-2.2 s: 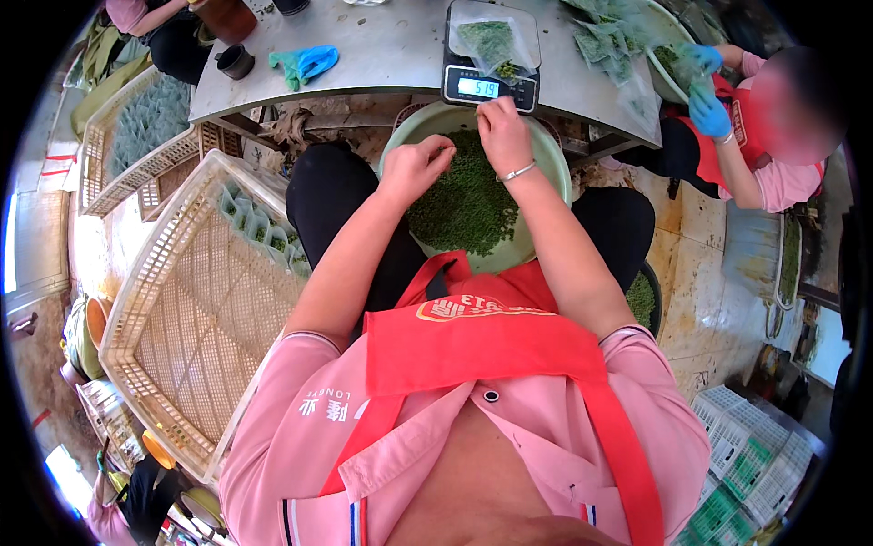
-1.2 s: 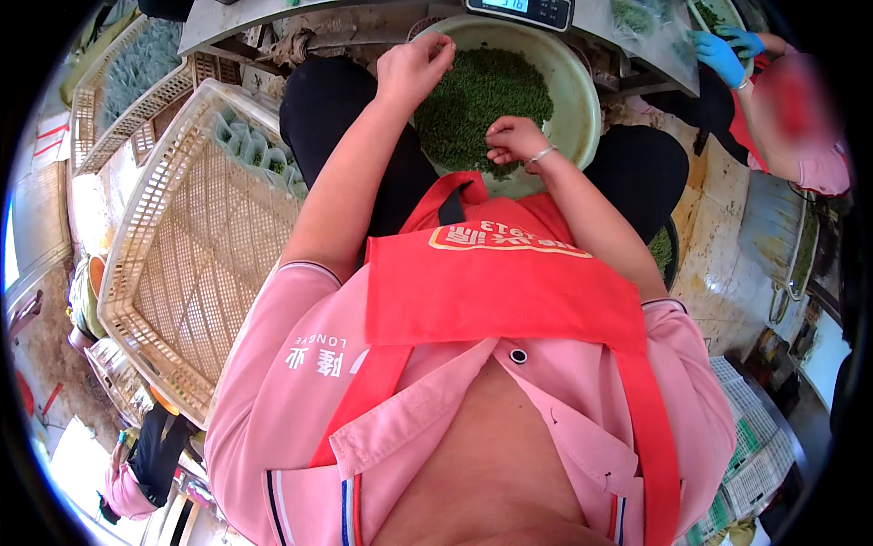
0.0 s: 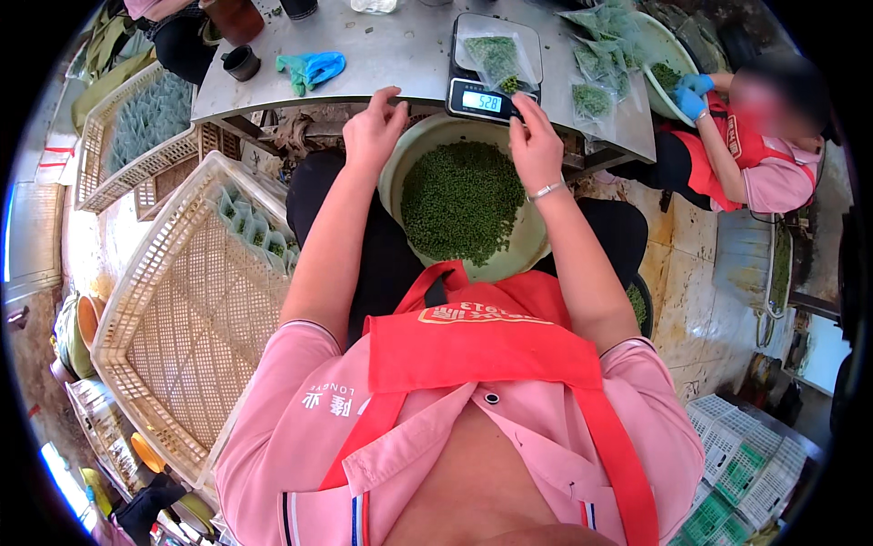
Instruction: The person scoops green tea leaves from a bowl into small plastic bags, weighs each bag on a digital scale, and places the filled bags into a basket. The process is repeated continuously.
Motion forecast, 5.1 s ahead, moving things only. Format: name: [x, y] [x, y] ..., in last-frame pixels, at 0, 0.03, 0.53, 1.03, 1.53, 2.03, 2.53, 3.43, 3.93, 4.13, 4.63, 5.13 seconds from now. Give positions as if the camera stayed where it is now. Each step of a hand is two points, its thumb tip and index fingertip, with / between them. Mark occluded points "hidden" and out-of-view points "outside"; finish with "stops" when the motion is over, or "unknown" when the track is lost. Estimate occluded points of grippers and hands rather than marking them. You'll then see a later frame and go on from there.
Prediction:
small plastic bag of green leaves: [494, 59] [494, 59] [402, 86] [429, 89] [419, 92] [269, 133] [191, 221] hidden hidden hidden hidden hidden
small plastic bag of green leaves: [591, 104] [591, 104] [591, 104] [591, 104] [596, 103] [494, 42] stops
left hand: [400, 103]/[392, 91] [405, 105]/[397, 91] [407, 111]/[389, 95] [414, 114]/[408, 87] [437, 105]/[400, 86] [261, 136]/[256, 129] [206, 214]/[202, 228] [365, 110]/[360, 94] [419, 137]/[417, 124] [429, 144]/[428, 129] [465, 168]/[468, 162] [469, 177]/[464, 177]
right hand: [512, 122]/[515, 105] [509, 114]/[513, 96] [420, 106]/[415, 102] [425, 119]/[420, 109] [603, 124]/[600, 106] [527, 70]/[515, 51] [468, 216]/[464, 207] [477, 207]/[478, 201] [499, 83]/[494, 58] [499, 94]/[500, 82] [473, 161]/[471, 160] [481, 165]/[483, 167]

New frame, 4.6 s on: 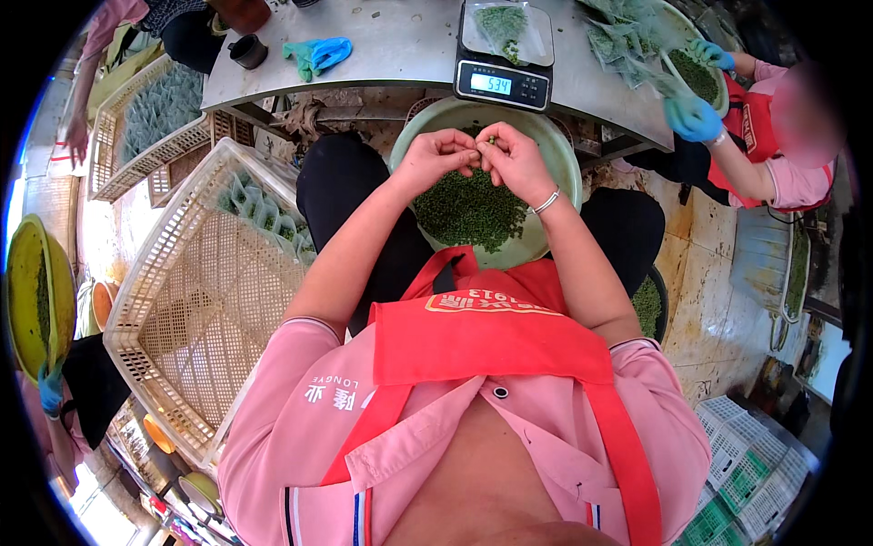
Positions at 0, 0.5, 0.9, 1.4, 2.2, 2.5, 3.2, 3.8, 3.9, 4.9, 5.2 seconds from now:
small plastic bag of green leaves: [502, 27] [502, 27] [502, 27] [502, 27] [420, 74] [432, 73] [355, 86] [215, 221] [227, 206] hidden hidden
small plastic bag of green leaves: hidden [589, 74] [589, 74] [589, 74] [589, 74] [589, 74] [559, 21] [505, 34] stops
left hand: [473, 152]/[476, 146] [477, 161]/[473, 161] [474, 162]/[465, 153] [372, 61]/[372, 57] [423, 94]/[402, 67] [426, 94]/[412, 64] [334, 80]/[346, 79] [225, 217]/[223, 233] [244, 206]/[229, 220] [419, 115]/[415, 98] [419, 114]/[414, 100]
right hand: [481, 144]/[479, 144] [489, 149]/[492, 151] [516, 67]/[521, 60] [533, 90]/[530, 81] [429, 97]/[425, 95] [429, 102]/[420, 94] [584, 36]/[576, 16] [502, 163]/[496, 152] [487, 190]/[484, 178] [501, 163]/[498, 147] [509, 75]/[500, 43]

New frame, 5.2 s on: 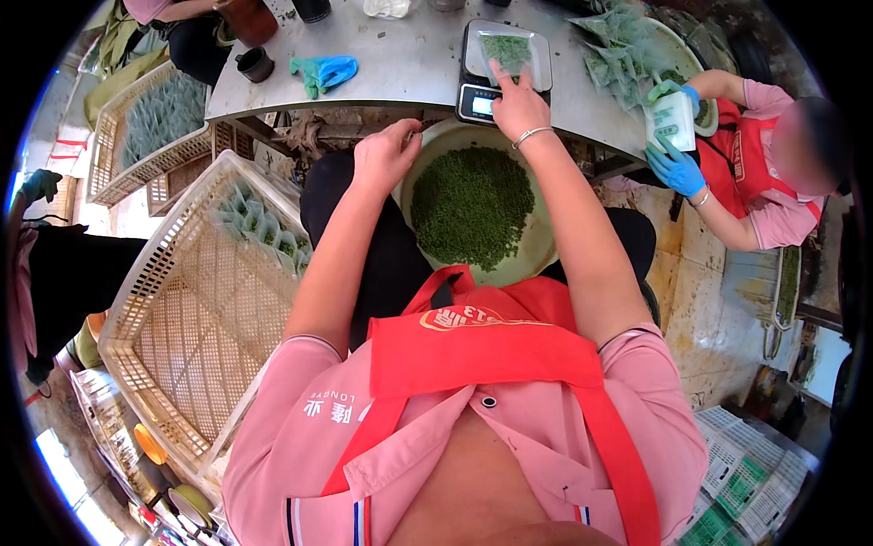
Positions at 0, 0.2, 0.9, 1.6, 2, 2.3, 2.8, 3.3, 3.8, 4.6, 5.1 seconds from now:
small plastic bag of green leaves: [506, 53] [506, 53] [506, 53] [506, 53] [506, 53] [506, 53] [506, 53] [506, 53] [506, 53] [506, 53] [431, 82]
small green sprig: hidden hidden [475, 177] [467, 160] [480, 155] hidden hidden hidden hidden hidden hidden
left hand: [420, 136]/[415, 122] [425, 140]/[421, 127] [466, 181]/[465, 178] [458, 167]/[453, 164] [466, 173]/[462, 164] [457, 168]/[455, 162] [460, 169]/[457, 163] [449, 161]/[448, 157] [439, 153]/[438, 148] [443, 149]/[441, 146] [428, 110]/[408, 83]
right hand: [506, 98]/[499, 66] [510, 102]/[507, 87] [485, 173]/[488, 169] [514, 123]/[513, 114] [515, 147]/[514, 144] [526, 96]/[531, 93] [521, 95]/[529, 87] [530, 94]/[549, 79] [461, 271]/[460, 268] [515, 133]/[519, 114] [453, 100]/[451, 99]

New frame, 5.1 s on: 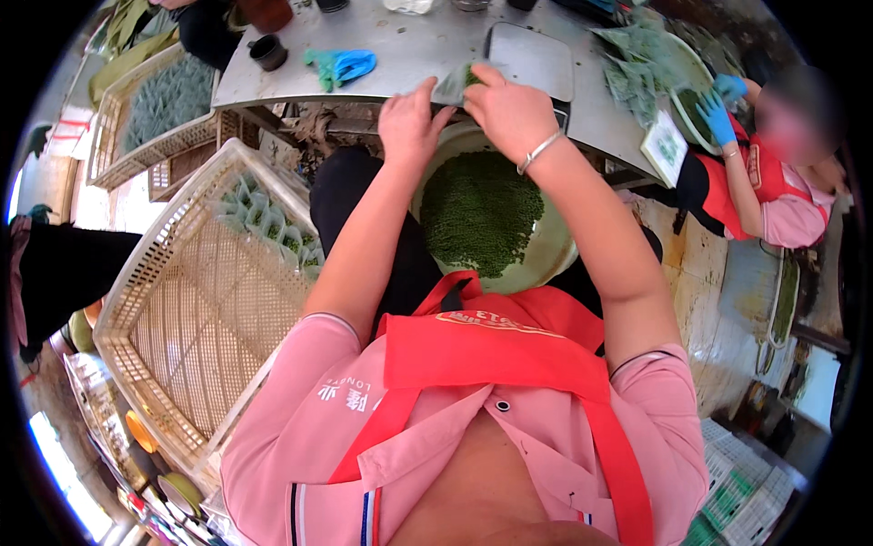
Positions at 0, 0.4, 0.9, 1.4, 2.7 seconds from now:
small plastic bag of green leaves: [458, 83] [448, 102] [434, 100] [438, 100] [217, 240]
small plastic bag of green leaves: hidden hidden [637, 88] [615, 80] [528, 53]
left hand: [450, 110]/[432, 81] [447, 122]/[433, 90] [440, 106]/[416, 97] [442, 103]/[421, 97] [228, 238]/[227, 253]
right hand: [479, 104]/[477, 103] [467, 128]/[453, 113] [593, 99]/[596, 83] [630, 87]/[623, 82] [475, 236]/[473, 229]

